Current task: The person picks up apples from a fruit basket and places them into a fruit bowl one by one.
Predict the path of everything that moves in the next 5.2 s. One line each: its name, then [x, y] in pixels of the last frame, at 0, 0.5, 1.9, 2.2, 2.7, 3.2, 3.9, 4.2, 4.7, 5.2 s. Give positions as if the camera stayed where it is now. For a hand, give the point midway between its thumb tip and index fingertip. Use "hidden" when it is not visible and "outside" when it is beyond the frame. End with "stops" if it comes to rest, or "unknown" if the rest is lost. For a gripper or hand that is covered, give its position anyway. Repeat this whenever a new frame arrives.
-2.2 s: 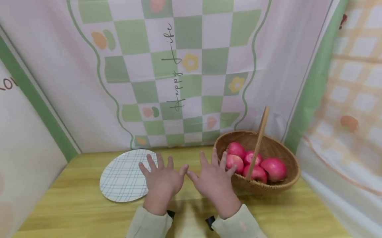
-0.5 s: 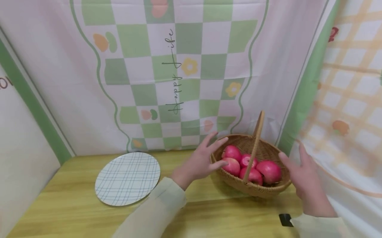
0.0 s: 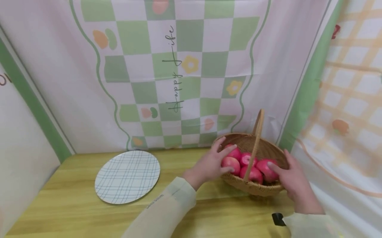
wicker basket with handle: [251, 165] [243, 162] [232, 162] [232, 162] [233, 162] stops
red apple: [230, 166] [230, 166] [218, 175] [219, 177] [220, 170] [217, 163] [209, 160] [196, 159] [156, 157] [123, 160]
left hand: [243, 158] [235, 161] [231, 175] [231, 178] [232, 173] [228, 164] [216, 157] [203, 156] [165, 155] [135, 157]
right hand: [286, 154] [280, 154] [268, 159] [267, 159] [267, 160] [270, 158] [274, 161] stops

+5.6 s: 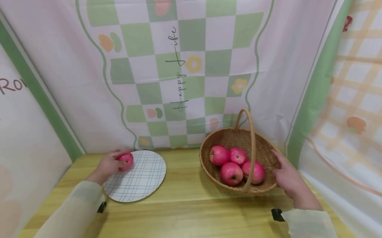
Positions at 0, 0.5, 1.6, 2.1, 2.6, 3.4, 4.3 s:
red apple: [124, 161] [131, 157] [141, 152] [137, 158] [139, 160] hidden [140, 159]
left hand: [135, 158] [135, 153] [141, 153] [143, 155] [147, 155] [170, 150] [233, 173]

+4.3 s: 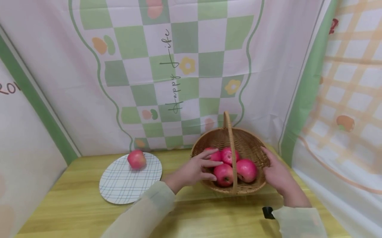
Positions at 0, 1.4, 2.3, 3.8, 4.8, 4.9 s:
red apple: [224, 175] [222, 178] [222, 179] [207, 170] [118, 176] [114, 177]
left hand: [227, 172] [235, 178] [234, 180] [216, 164] [125, 170] [121, 170]
right hand: [272, 157] [259, 164] [263, 166] [266, 161] stops

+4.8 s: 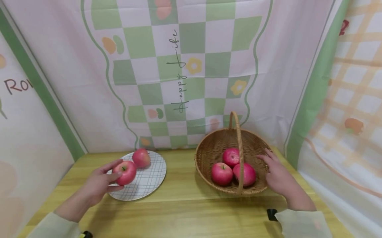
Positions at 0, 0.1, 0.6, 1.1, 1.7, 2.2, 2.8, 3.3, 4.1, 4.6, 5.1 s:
red apple: [124, 173] [120, 173] [118, 172] [116, 170] stops
red apple: [221, 174] [221, 174] [221, 174] [221, 174] [221, 174] [221, 174] [221, 174] [221, 174] [216, 175] [217, 180] [219, 181]
left hand: [131, 167] [126, 167] [124, 167] [120, 164] [113, 160] [135, 150] [199, 155] [223, 165] [228, 171] [229, 179] [231, 181]

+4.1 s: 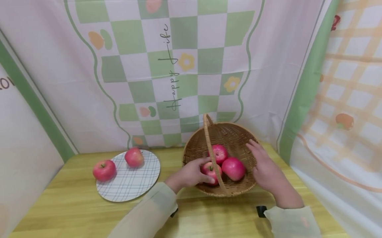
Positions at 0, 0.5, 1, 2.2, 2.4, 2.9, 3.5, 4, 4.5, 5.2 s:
red apple: [211, 173] [212, 178] [214, 179] [204, 167] [199, 169] [185, 171] [149, 178] [142, 171] [145, 165] [147, 162]
left hand: [222, 168] [224, 177] [225, 178] [216, 162] [212, 164] [199, 167] [162, 171] [153, 163] [155, 158] [156, 156]

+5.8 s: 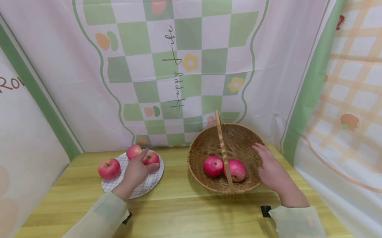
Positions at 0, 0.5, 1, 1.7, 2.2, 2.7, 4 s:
red apple: [235, 170] [235, 170] [235, 170] [231, 172] [229, 173] [227, 173] [221, 174]
left hand: [162, 155] [202, 166] [234, 172] [239, 176] [241, 175] [243, 180] [229, 165]
right hand: [265, 155] [264, 154] [263, 155] [263, 156] [263, 156] [262, 159] [262, 162]

